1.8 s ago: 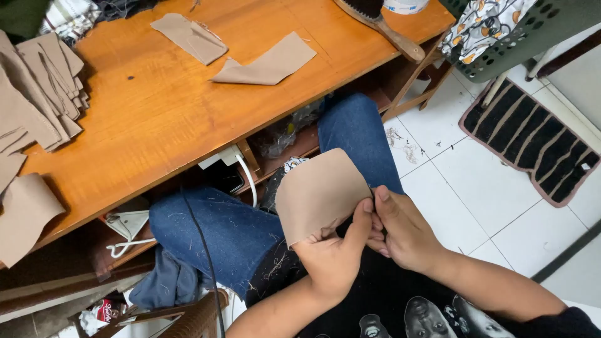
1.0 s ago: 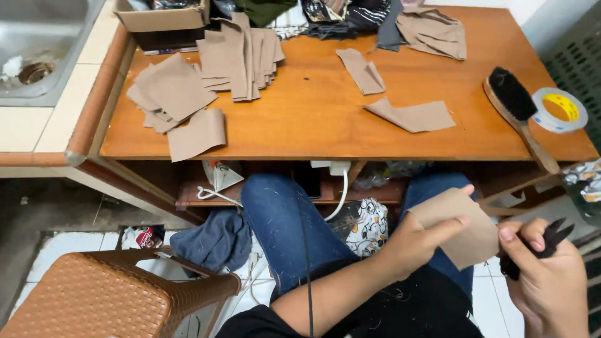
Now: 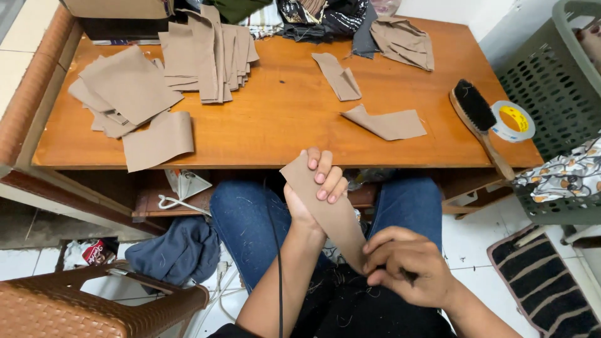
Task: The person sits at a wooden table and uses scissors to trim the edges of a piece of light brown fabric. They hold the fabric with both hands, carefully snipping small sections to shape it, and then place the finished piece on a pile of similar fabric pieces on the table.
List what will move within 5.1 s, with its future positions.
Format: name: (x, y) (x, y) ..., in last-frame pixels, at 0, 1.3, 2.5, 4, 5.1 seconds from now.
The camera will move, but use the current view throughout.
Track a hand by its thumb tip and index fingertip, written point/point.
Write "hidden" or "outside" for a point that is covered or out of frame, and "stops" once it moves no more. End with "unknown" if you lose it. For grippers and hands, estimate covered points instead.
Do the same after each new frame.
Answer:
light brown fabric piece: (327, 208) (376, 205) (440, 258) (472, 279) (477, 272)
black thread snips: (406, 273) (443, 239) (511, 269) (480, 259) (478, 250)
left hand: (307, 154)/(311, 171) (396, 190)/(392, 154) (445, 258)/(453, 274) (469, 260)/(481, 254) (471, 255)/(483, 246)
right hand: (368, 277)/(404, 280) (405, 229)/(431, 252) (454, 242)/(503, 273) (473, 267)/(492, 249) (470, 258)/(484, 241)

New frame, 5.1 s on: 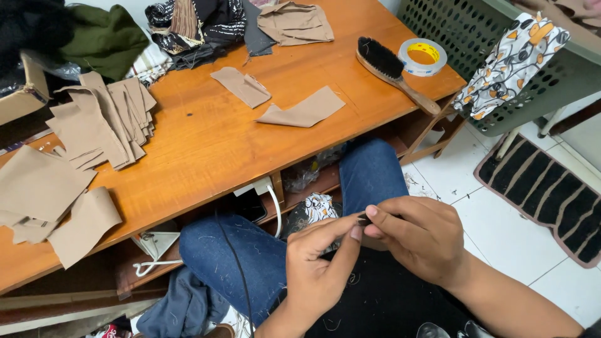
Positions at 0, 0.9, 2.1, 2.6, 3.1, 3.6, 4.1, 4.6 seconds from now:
light brown fabric piece: (370, 241) (368, 238) (367, 257) (380, 260) (378, 260) (376, 258) (366, 235) (377, 217)
black thread snips: (367, 219) (366, 217) (394, 207) (406, 200) (407, 202) (400, 214) (405, 213) (424, 195)
left hand: (358, 228)/(366, 214) (351, 224)/(359, 211) (358, 225)/(360, 216) (377, 240)/(358, 188) (376, 238)/(364, 220) (374, 229)/(361, 230) (350, 214)/(358, 215) (308, 196)/(317, 197)
right hand: (367, 228)/(366, 209) (369, 228)/(372, 213) (390, 208)/(371, 203) (377, 205)/(371, 212) (376, 210)/(370, 216) (371, 223)/(368, 229) (373, 219)/(368, 227) (399, 195)/(395, 204)

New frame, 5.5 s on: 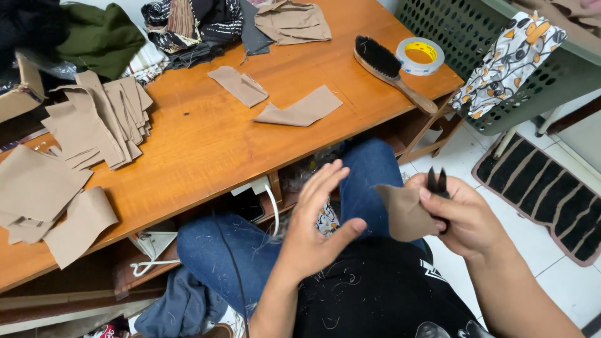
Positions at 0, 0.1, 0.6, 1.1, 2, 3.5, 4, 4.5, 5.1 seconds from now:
light brown fabric piece: (406, 212) (397, 230) (388, 244) (385, 233) (405, 216) (410, 189) (336, 202) (328, 208) (315, 205)
black thread snips: (438, 191) (428, 200) (428, 200) (448, 187) (489, 171) (439, 182) (401, 235) (396, 236) (387, 258)
left hand: (364, 221)/(348, 171) (381, 236)/(370, 175) (382, 233)/(386, 218) (360, 212)/(365, 208) (360, 222)/(354, 206) (405, 277)/(414, 244) (342, 207)/(344, 170) (365, 233)/(331, 164) (358, 238)/(353, 222)
right hand: (420, 194)/(410, 199) (411, 208)/(403, 214) (405, 206)/(403, 216) (427, 185)/(420, 193) (470, 164)/(462, 171) (427, 172)/(432, 195) (396, 217)/(380, 227) (371, 234)/(367, 242) (386, 233)/(375, 263)

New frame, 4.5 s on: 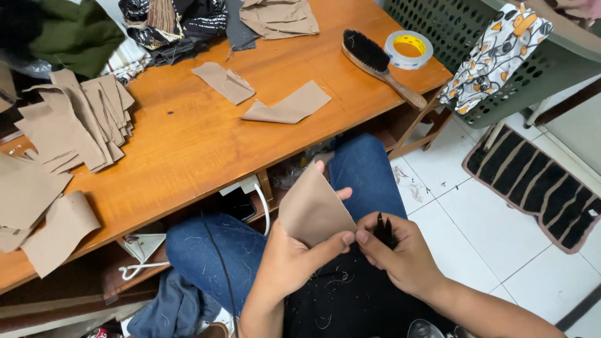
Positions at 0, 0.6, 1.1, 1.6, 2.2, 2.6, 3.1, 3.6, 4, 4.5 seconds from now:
light brown fabric piece: (315, 208) (300, 207) (295, 206) (298, 211) (299, 213) (299, 214) (301, 215) stops
black thread snips: (384, 235) (375, 259) (376, 263) (378, 264) (373, 258) stops
left hand: (351, 235)/(316, 164) (344, 240)/(339, 223) (334, 234)/(329, 200) (340, 238)/(338, 237) (340, 236)/(336, 237) (340, 235)/(336, 236) (342, 237)/(337, 236) (347, 238)/(342, 236) (347, 239)/(344, 242) (345, 238)/(342, 242)
right hand: (359, 234)/(356, 242) (373, 233)/(363, 264) (369, 237)/(363, 267) (371, 237)/(371, 268) (369, 235)/(371, 267) (367, 233)/(370, 267) (367, 233)/(372, 268) (370, 230)/(361, 268) (370, 230)/(361, 267) (370, 229)/(366, 266)

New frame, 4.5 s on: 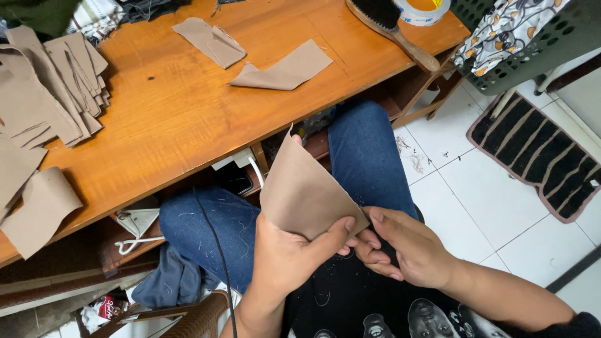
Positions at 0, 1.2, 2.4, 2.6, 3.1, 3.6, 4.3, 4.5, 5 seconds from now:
light brown fabric piece: (304, 194) (304, 191) (313, 192) (314, 193) (313, 193) (313, 194) (314, 194) (316, 193) (325, 195)
left hand: (349, 221)/(345, 225) (353, 222)/(347, 208) (359, 225)/(356, 211) (360, 225)/(356, 212) (358, 225)/(350, 210) (359, 225)/(352, 206) (360, 226)/(354, 214) (363, 227)/(361, 208) (366, 232)/(362, 213)
right hand: (376, 209)/(370, 248) (376, 208)/(376, 246) (377, 204)/(366, 252) (377, 204)/(372, 251) (376, 205)/(355, 254) (376, 204)/(364, 254) (375, 204)/(359, 254) (379, 202)/(361, 253) (381, 199)/(365, 254)

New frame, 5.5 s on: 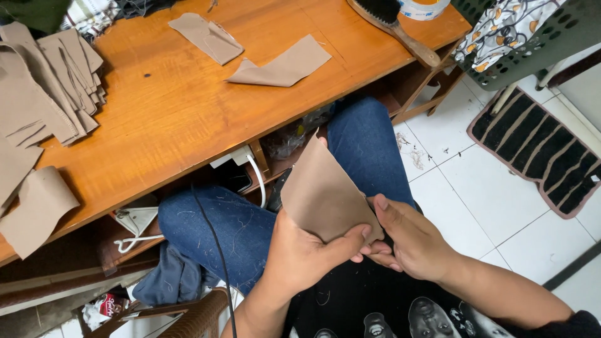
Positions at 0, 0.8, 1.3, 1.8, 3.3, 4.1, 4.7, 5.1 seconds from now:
light brown fabric piece: (324, 194) (328, 196) (328, 195) (315, 180) (330, 192) (336, 197) (337, 197) (328, 189)
black thread snips: (383, 228) (384, 226) (383, 224) (382, 225) (384, 217) (384, 216) (382, 215) (388, 211)
left hand: (367, 231)/(356, 182) (369, 231)/(364, 205) (370, 231)/(364, 202) (370, 231)/(343, 162) (375, 236)/(373, 209) (377, 237)/(378, 199) (376, 237)/(375, 199) (373, 222)/(359, 167)
right hand: (381, 196)/(368, 253) (377, 194)/(365, 253) (382, 194)/(364, 249) (379, 197)/(369, 248) (383, 189)/(357, 237) (382, 186)/(336, 215) (381, 190)/(335, 198) (382, 191)/(369, 206)

